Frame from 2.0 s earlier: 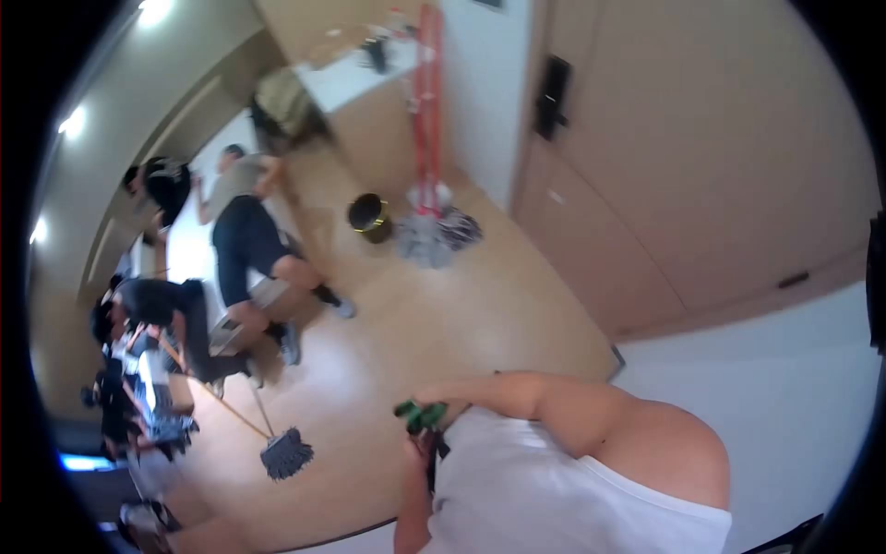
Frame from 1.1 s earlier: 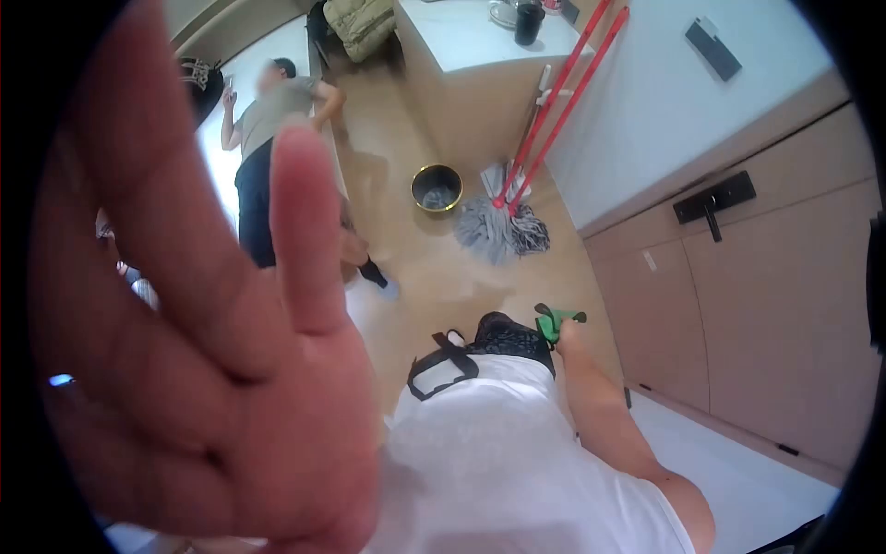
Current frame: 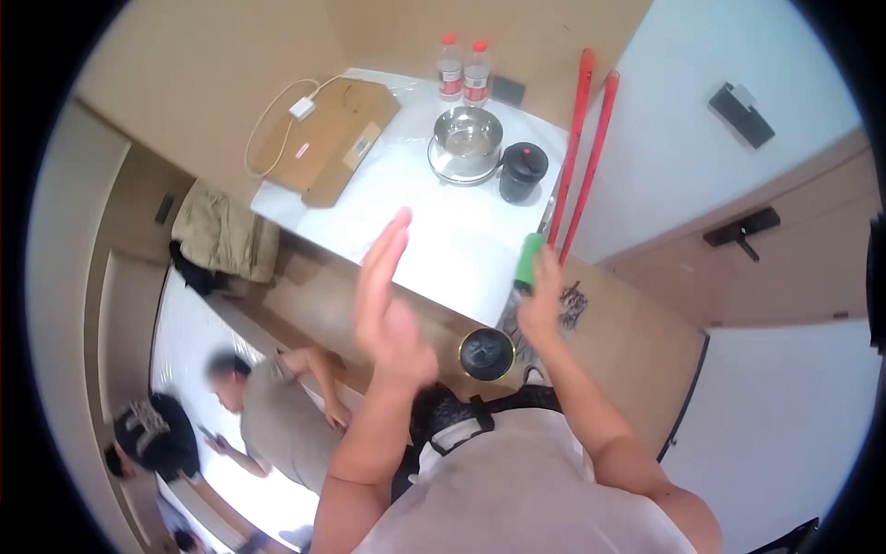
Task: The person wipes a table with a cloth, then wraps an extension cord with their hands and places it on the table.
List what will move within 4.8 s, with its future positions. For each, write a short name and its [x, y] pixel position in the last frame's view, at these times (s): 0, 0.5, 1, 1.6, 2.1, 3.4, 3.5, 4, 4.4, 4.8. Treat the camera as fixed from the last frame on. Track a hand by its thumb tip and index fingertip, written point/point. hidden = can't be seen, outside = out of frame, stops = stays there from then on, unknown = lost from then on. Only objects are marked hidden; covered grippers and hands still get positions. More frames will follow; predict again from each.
green cloth: [529, 262] [478, 269] [482, 275] [481, 269] [481, 261] [413, 213] [406, 215] [418, 241] [477, 232] [467, 253]
steel pot with white base: [465, 144] [465, 144] [465, 144] [465, 144] [474, 163] [500, 144] stops
left hand: [414, 322]/[397, 250] [369, 237]/[375, 225] [382, 237]/[390, 218] [382, 239]/[388, 217] [452, 204]/[441, 204] [379, 236]/[376, 209] [378, 236]/[375, 209] [380, 232]/[381, 216] stops
right hand: [523, 295]/[532, 260] [445, 266]/[464, 246] [448, 261]/[468, 245] [447, 263]/[467, 244] [447, 256]/[467, 239] [385, 226]/[390, 205] [381, 231]/[382, 210] [396, 257]/[394, 236] [449, 234]/[458, 216] [436, 259]/[444, 237]

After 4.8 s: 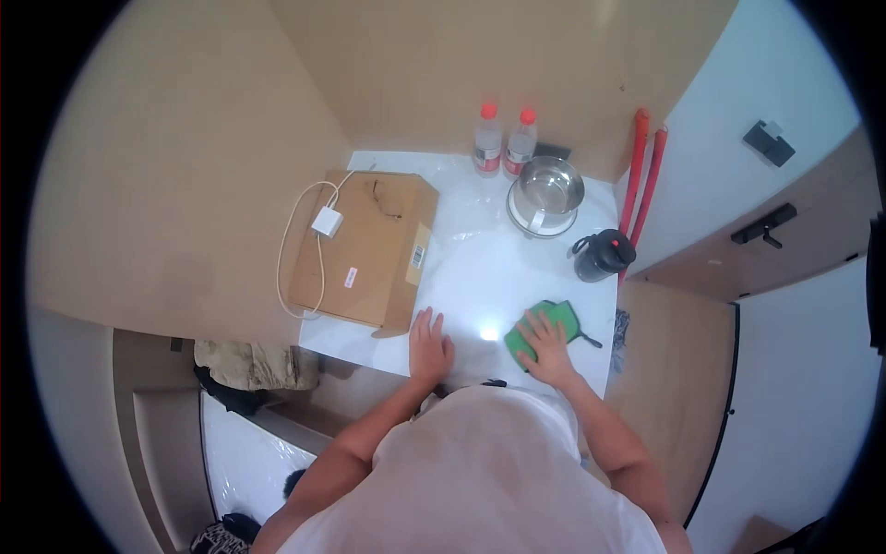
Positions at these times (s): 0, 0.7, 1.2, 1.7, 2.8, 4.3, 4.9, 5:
green cloth: [543, 332] [516, 333] [521, 332] [521, 332] [467, 285] [425, 340] [401, 354] [401, 354]
black shaker bottle: [604, 255] [604, 255] [606, 239] [610, 192] [604, 195] [604, 195] hidden hidden
left hand: [446, 339]/[440, 316] [447, 341]/[440, 317] [447, 340]/[440, 317] [443, 339]/[438, 316] [436, 343]/[426, 320] [309, 409]/[314, 410] [235, 336]/[239, 339] [223, 319]/[226, 321]
right hand: [520, 354]/[520, 325] [537, 316]/[546, 297] [581, 252]/[616, 238] [589, 210]/[616, 195] [457, 298]/[469, 263] [436, 327]/[462, 320] [410, 352]/[433, 344] [374, 362]/[395, 356]

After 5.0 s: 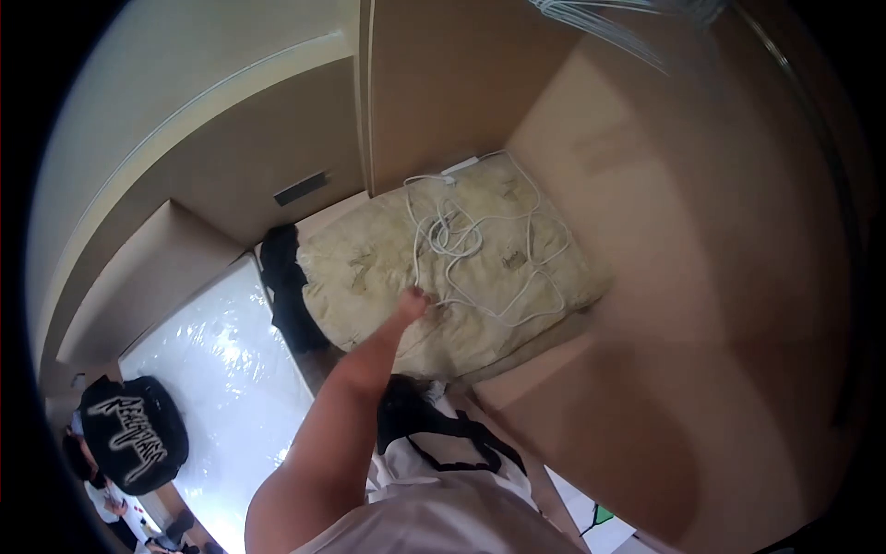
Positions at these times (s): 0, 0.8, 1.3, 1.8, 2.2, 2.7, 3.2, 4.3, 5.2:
white extension cord: [464, 245] [479, 268] [492, 283] [513, 276] [473, 298] [454, 304] [446, 298] [407, 351] [405, 318]
left hand: [426, 298]/[422, 296] [482, 351]/[491, 344] [462, 340]/[438, 299] [449, 272]/[449, 293] [466, 358]/[437, 382] [475, 404]/[443, 433] [483, 358]/[479, 379] [429, 401]/[437, 366] [391, 307]/[426, 290]
right hand: [564, 497]/[573, 499] [526, 405]/[507, 412] [513, 385]/[511, 395] [706, 341]/[709, 336] [465, 357]/[495, 320] [439, 363]/[443, 326] [458, 376]/[449, 371] [555, 491]/[555, 446] [452, 397]/[458, 403]

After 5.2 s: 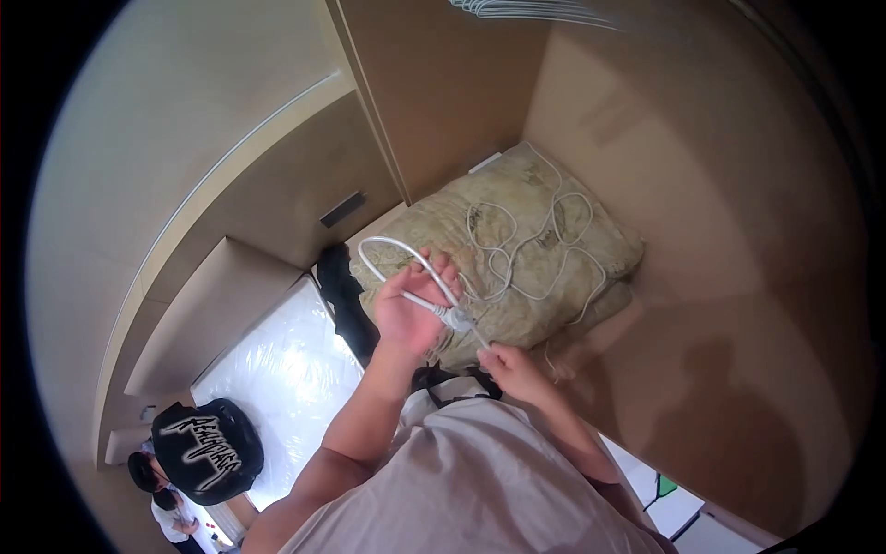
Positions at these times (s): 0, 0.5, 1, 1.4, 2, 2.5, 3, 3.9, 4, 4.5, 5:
white extension cord: [443, 298] [392, 274] [417, 300] [479, 314] [455, 305] [472, 312] [463, 302] [448, 294] [449, 299] [462, 306] [466, 320]
left hand: [402, 267]/[428, 252] [305, 230]/[325, 248] [414, 270]/[416, 296] [484, 319]/[494, 330] [464, 302]/[462, 327] [492, 333]/[489, 340] [477, 309]/[487, 295] [468, 305]/[478, 280] [473, 301]/[482, 282] [471, 313]/[502, 300] [486, 331]/[494, 302]
right hand: [482, 353]/[490, 362] [505, 334]/[508, 327] [505, 323]/[504, 318] [507, 288]/[515, 279] [484, 311]/[482, 301] [520, 275]/[510, 292] [474, 302]/[491, 271] [484, 322]/[490, 303] [473, 341]/[477, 322] [540, 285]/[527, 287] [496, 293]/[503, 281]

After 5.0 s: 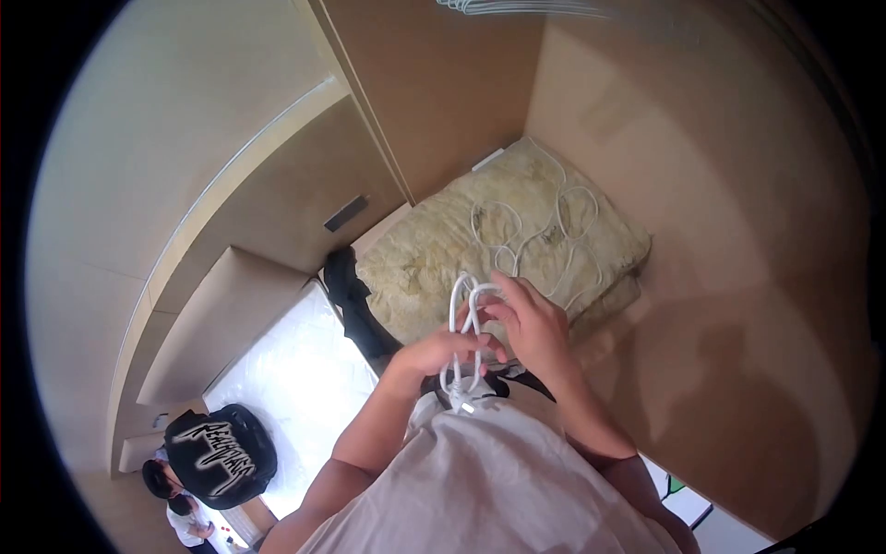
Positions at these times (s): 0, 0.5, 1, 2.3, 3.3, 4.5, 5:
white extension cord: [468, 327] [473, 330] [481, 314] [385, 288] [474, 324] [458, 316] [453, 312]
left hand: [488, 338]/[496, 306] [486, 361]/[514, 327] [497, 331]/[505, 315] [372, 239]/[379, 262] [483, 335]/[485, 333] [472, 327]/[480, 320] [462, 309]/[482, 291]
right hand: [497, 301]/[503, 288] [508, 275]/[513, 277] [502, 272]/[497, 276] [526, 339]/[530, 332] [489, 342]/[496, 335] [523, 291]/[520, 291] [485, 329]/[488, 336]

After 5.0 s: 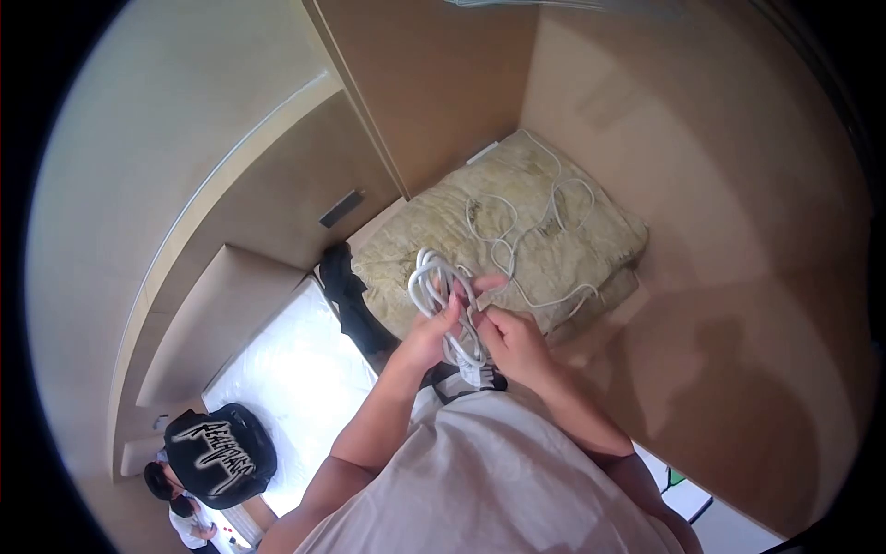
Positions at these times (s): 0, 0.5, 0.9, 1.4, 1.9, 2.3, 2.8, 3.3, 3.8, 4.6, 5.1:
white extension cord: [446, 302] [381, 280] [476, 328] [446, 323] [442, 307] [358, 263] [384, 260] [370, 258] [463, 305] [445, 313] [401, 304]
left hand: [454, 298]/[475, 280] [374, 244]/[377, 253] [492, 331]/[500, 305] [452, 340]/[479, 328] [450, 305]/[465, 279] [333, 256]/[354, 221] [391, 249]/[395, 245] [384, 248]/[391, 218] [476, 306]/[489, 300] [448, 308]/[484, 290] [404, 333]/[439, 284]
right hand: [478, 319]/[482, 326] [496, 343]/[502, 339] [484, 332]/[500, 296] [503, 302]/[501, 307] [467, 310]/[475, 265] [473, 322]/[473, 310] [494, 300]/[496, 295] [504, 292]/[506, 288] [469, 264]/[487, 227] [532, 379]/[534, 349] [478, 305]/[478, 308]

